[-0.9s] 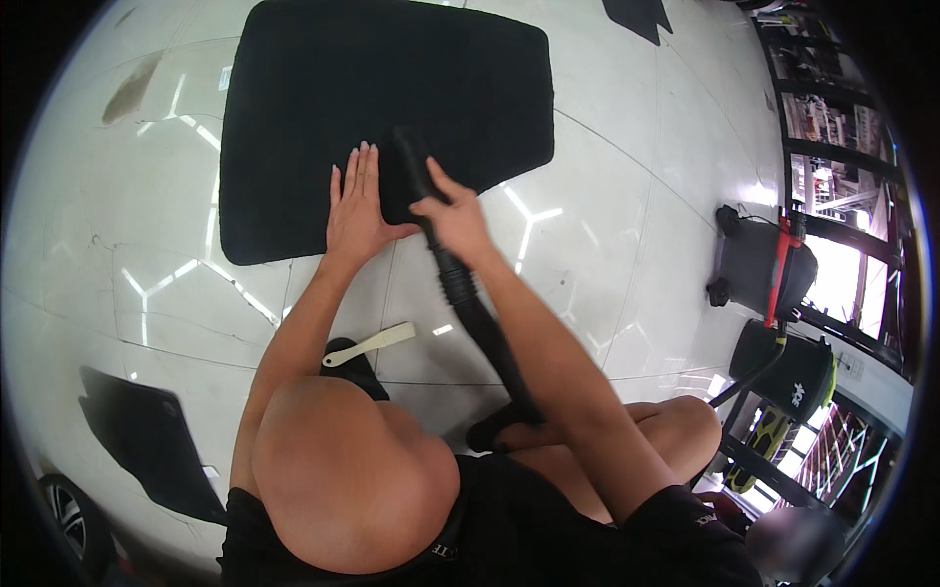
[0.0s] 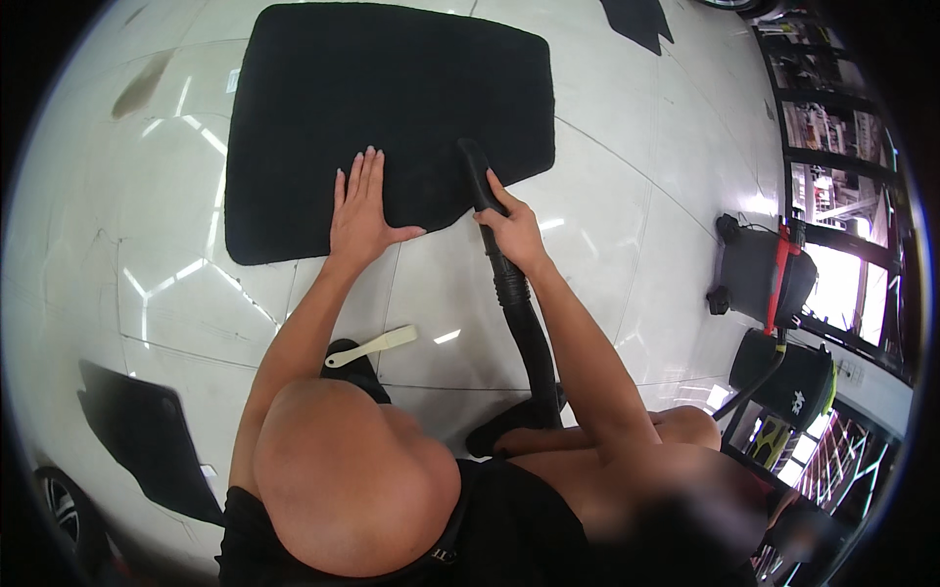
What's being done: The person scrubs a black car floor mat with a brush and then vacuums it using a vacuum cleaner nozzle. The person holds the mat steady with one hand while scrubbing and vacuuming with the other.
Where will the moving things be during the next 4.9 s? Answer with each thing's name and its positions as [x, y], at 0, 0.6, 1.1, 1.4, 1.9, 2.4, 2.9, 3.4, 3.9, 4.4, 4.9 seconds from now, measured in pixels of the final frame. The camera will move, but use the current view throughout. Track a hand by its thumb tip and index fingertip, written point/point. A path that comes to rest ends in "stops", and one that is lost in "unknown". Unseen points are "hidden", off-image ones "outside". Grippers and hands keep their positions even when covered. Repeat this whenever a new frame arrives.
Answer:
black vacuum hose with nozzle: [495, 238] [490, 235] [447, 253] [488, 241] [436, 267] [513, 257] [474, 262] [455, 277] [448, 259] [520, 223] [473, 240]
large black carpet floor mat: [379, 125] [377, 126] [376, 127] [375, 126] [373, 123] [370, 121] [350, 123] [343, 127] [339, 126] [344, 124] [349, 122]
right hand: [475, 222]/[479, 180] [463, 213]/[464, 180] [429, 232]/[435, 185] [473, 219]/[472, 180] [421, 260]/[412, 213] [506, 239]/[510, 192] [464, 254]/[464, 201] [442, 286]/[423, 237] [434, 265]/[414, 219] [508, 197]/[514, 166] [455, 228]/[449, 175]

